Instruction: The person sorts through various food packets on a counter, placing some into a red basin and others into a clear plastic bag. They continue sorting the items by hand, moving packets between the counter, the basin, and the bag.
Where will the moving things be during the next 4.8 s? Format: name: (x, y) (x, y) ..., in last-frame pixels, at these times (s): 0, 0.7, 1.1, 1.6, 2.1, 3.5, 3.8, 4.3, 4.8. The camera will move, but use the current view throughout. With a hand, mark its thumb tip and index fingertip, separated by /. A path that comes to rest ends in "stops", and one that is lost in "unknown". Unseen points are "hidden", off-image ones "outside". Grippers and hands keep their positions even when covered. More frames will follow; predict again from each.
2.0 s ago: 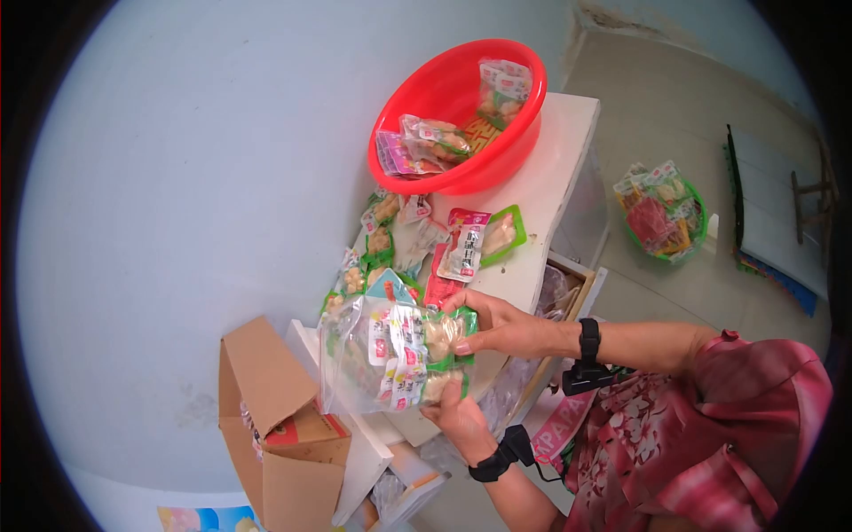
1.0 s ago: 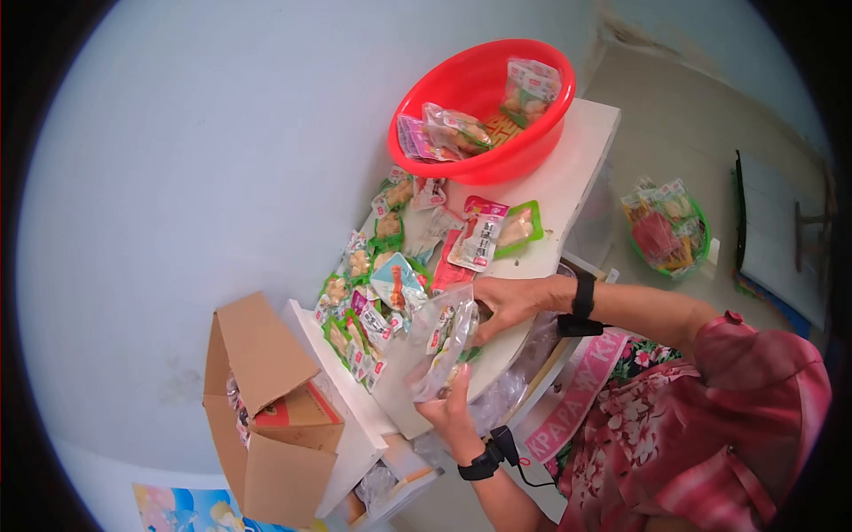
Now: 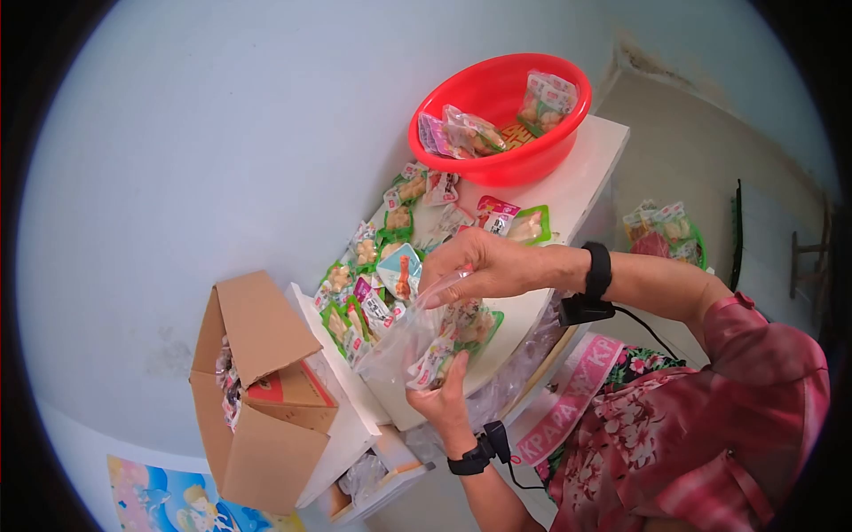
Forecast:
clear bag filled with green snack packets: (437, 339) (441, 350) (435, 346) (441, 343) (453, 340) (406, 205) (450, 108) (499, 130) (512, 148)
left hand: (465, 352)/(419, 336) (470, 359)/(403, 338) (462, 354)/(416, 338) (468, 364)/(435, 336) (471, 373)/(448, 347) (369, 176)/(379, 187) (422, 87)/(429, 95) (484, 107)/(471, 96) (502, 130)/(488, 141)
right hand: (436, 311)/(426, 304) (440, 325)/(429, 319) (429, 323)/(414, 315) (421, 324)/(427, 314) (446, 327)/(452, 320) (527, 295)/(524, 293) (532, 301)/(528, 300) stops

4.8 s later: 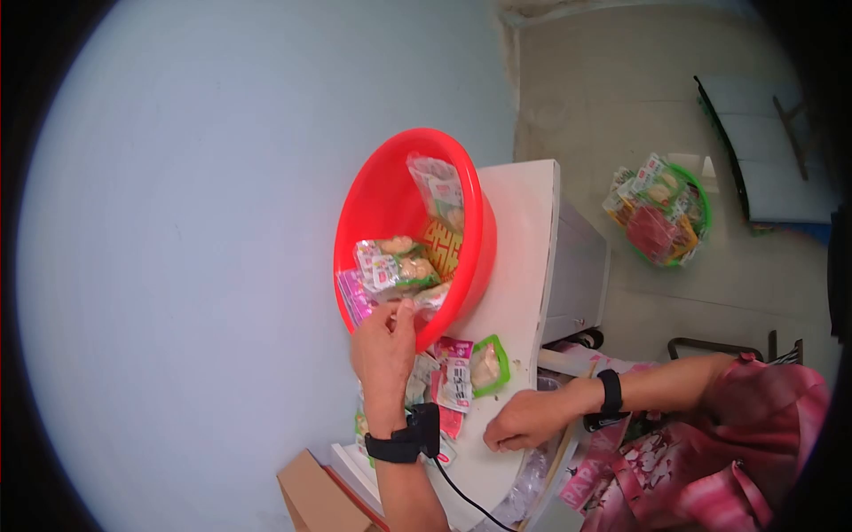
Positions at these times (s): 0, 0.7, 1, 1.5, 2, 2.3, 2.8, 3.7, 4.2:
clear bag filled with green snack packets: (429, 299) (408, 311) stops
clear zip bag with red seal line: hidden hidden hidden outside outside (474, 517) (471, 507) outside (458, 492)
left hand: (403, 304)/(400, 312) (455, 525)/(445, 518) (515, 515)/(506, 513) outside outside outside/(458, 521) (495, 527)/(480, 519) outside (482, 480)/(469, 473)
right hand: (508, 449)/(504, 446) (499, 447)/(496, 443) (497, 448)/(491, 443) outside/(452, 530) (487, 526)/(481, 513) (480, 502)/(488, 497) (473, 471)/(479, 472) (482, 474)/(484, 472) (494, 469)/(493, 461)

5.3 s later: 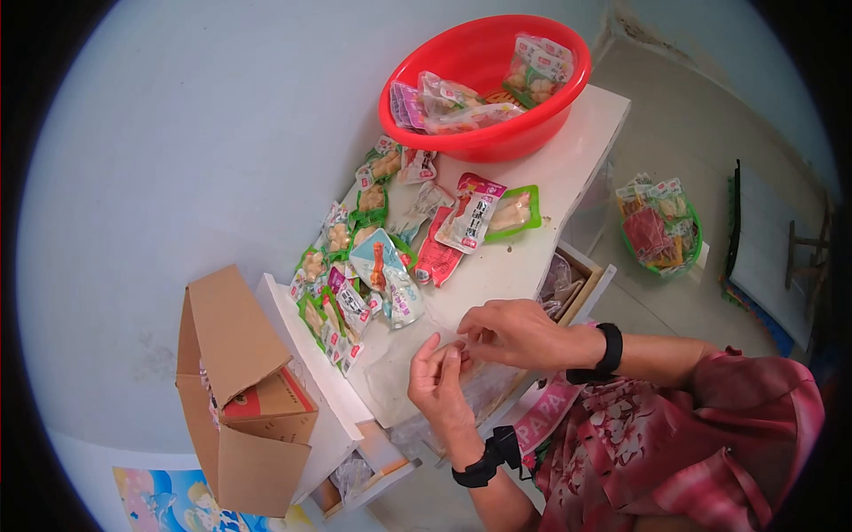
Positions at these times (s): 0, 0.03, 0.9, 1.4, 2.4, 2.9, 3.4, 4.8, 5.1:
clear zip bag with red seal line: (413, 362) (413, 362) (415, 357) (404, 349) (394, 359) (396, 364) (402, 368) (414, 350) (415, 346)
green and white snack packet: (370, 197) (370, 197) (370, 197) (370, 197) (378, 206) (382, 211) (371, 206) (473, 305) (481, 288)
left hand: (451, 347)/(440, 336) (451, 348)/(441, 337) (444, 353)/(445, 351) (404, 365)/(401, 364) (430, 364)/(433, 354) (428, 362)/(434, 354) (428, 362)/(432, 351) (425, 353)/(427, 351) (452, 352)/(421, 335)
right hand: (474, 355)/(469, 332) (474, 354)/(469, 332) (467, 355)/(464, 343) (453, 341)/(450, 326) (379, 210)/(363, 209) (397, 210)/(380, 207) (379, 221)/(371, 194) (487, 299)/(484, 281) (503, 289)/(497, 274)

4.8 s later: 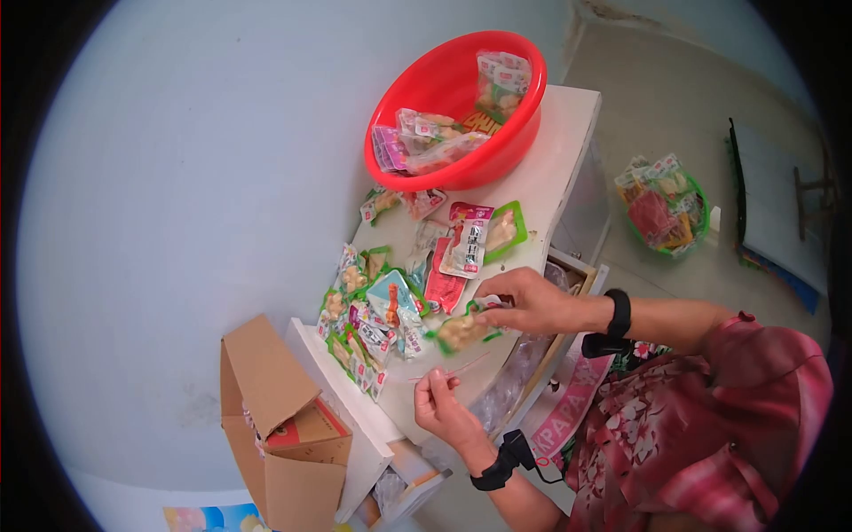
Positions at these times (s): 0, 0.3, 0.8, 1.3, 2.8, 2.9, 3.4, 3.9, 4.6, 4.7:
clear zip bag with red seal line: (426, 372) (427, 368) (431, 370) (435, 364) (405, 397) (405, 396) (401, 397) (405, 402) (428, 383) (426, 382)
green and white snack packet: (469, 327) (470, 312) (492, 333) (490, 350) (414, 422) (413, 422) (414, 419) (414, 422) (433, 405) (432, 407)
green and white snack packet: (383, 202) (383, 202) (383, 202) (383, 202) (383, 202) (383, 202) (377, 210) (377, 246) (486, 317) (488, 313)
left hand: (435, 373)/(438, 371) (461, 370)/(432, 357) (466, 373)/(420, 351) (482, 364)/(428, 331) (461, 379)/(418, 352) (460, 380)/(418, 353) (461, 376)/(419, 350) (459, 379)/(419, 353) (490, 370)/(450, 340) (486, 368)/(444, 341)
right hand: (479, 321)/(476, 304) (488, 312)/(483, 298) (503, 326)/(489, 308) (482, 344)/(472, 328) (391, 222)/(380, 215) (388, 219)/(373, 207) (391, 221)/(377, 210) (373, 256)/(369, 250) (506, 315)/(493, 302) (507, 313)/(488, 302)

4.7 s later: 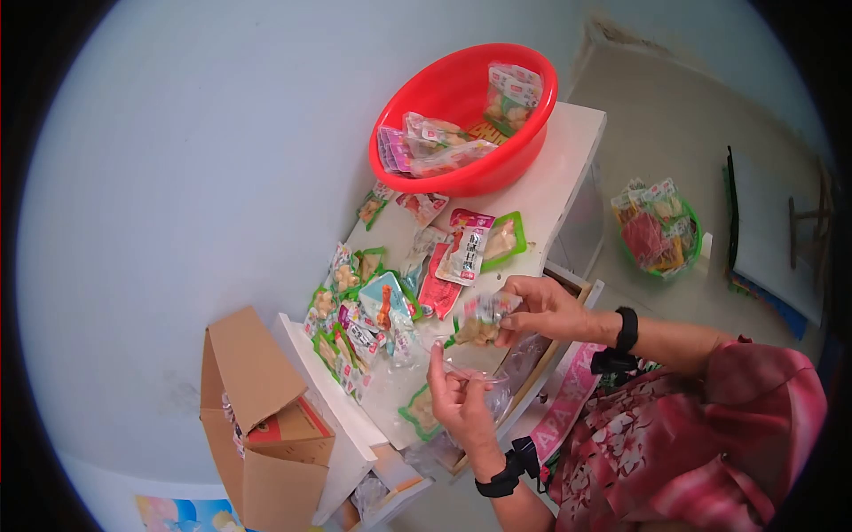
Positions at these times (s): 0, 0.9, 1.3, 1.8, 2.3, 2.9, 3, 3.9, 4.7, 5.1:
clear zip bag with red seal line: (417, 386) (418, 389) (417, 388) (439, 374) (427, 356) (418, 357) (418, 361) (423, 353) (429, 355) (439, 350)
green and white snack packet: (422, 411) (428, 412) (422, 417) (435, 405) (431, 392) (427, 388) (426, 388) (431, 382) stops
green and white snack packet: (485, 319) (462, 337) (475, 320) (473, 346) (419, 346) (410, 355) (409, 355) (413, 352) stops
green and white snack packet: (342, 271) (342, 271) (342, 271) (342, 271) (342, 271) (342, 271) (342, 271) (346, 275) (489, 258) (509, 274)
left hand: (478, 375)/(437, 346) (477, 366)/(451, 339) (468, 378)/(436, 352) (498, 367)/(466, 327) (496, 359)/(464, 321) (481, 366)/(453, 333) (481, 366)/(453, 335) (485, 364)/(458, 334) (487, 362)/(451, 334) (483, 353)/(429, 345)
right hand: (505, 320)/(486, 308) (487, 373)/(471, 329) (502, 300)/(492, 295) (478, 323)/(473, 324) (448, 330)/(434, 319) (402, 288)/(401, 293) (380, 275)/(378, 276) (350, 261)/(344, 245) (526, 273)/(502, 261) (533, 265)/(532, 269)

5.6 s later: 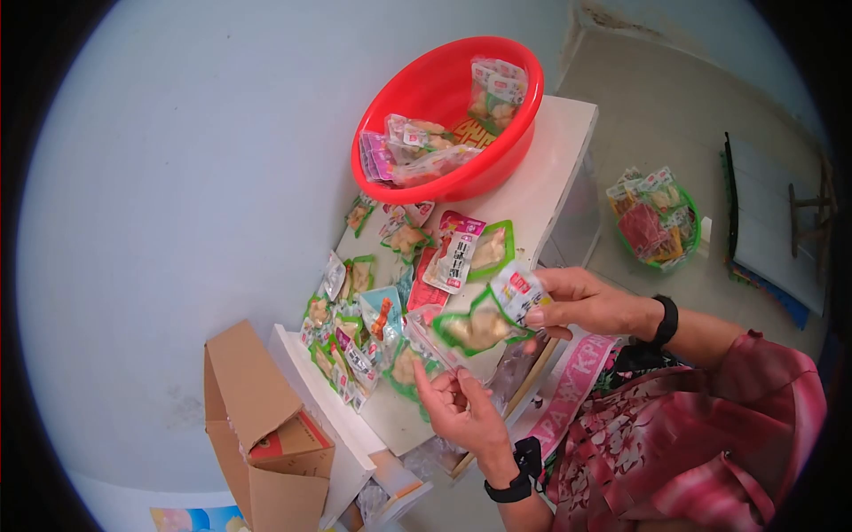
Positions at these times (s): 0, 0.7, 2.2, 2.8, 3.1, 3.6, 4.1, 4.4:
clear zip bag with red seal line: (423, 366) (423, 382) (429, 384) (436, 380) (437, 377) (433, 379) (439, 374) (414, 414)
green and white snack packet: (405, 364) (402, 374) (402, 383) (406, 368) (407, 366) (403, 372) (406, 374) hidden
green and white snack packet: (490, 315) (466, 342) (441, 394) (442, 392) (436, 389) (435, 394) (436, 394) hidden
green and white snack packet: (403, 234) (403, 234) (403, 234) (403, 234) (403, 234) (399, 249) (382, 257) (395, 374)
left hand: (463, 374)/(413, 363) (475, 369)/(429, 354) (432, 405)/(388, 405) (442, 396)/(405, 392) (442, 396)/(405, 393) (442, 398)/(403, 397) (441, 401)/(396, 401) (438, 450)/(401, 414)
right hand: (528, 314)/(502, 305) (480, 339)/(469, 342) (457, 386)/(479, 371) (445, 347)/(466, 346) (408, 249)/(411, 245) (426, 269)/(393, 267) (403, 266)/(376, 266) (437, 386)/(382, 383)

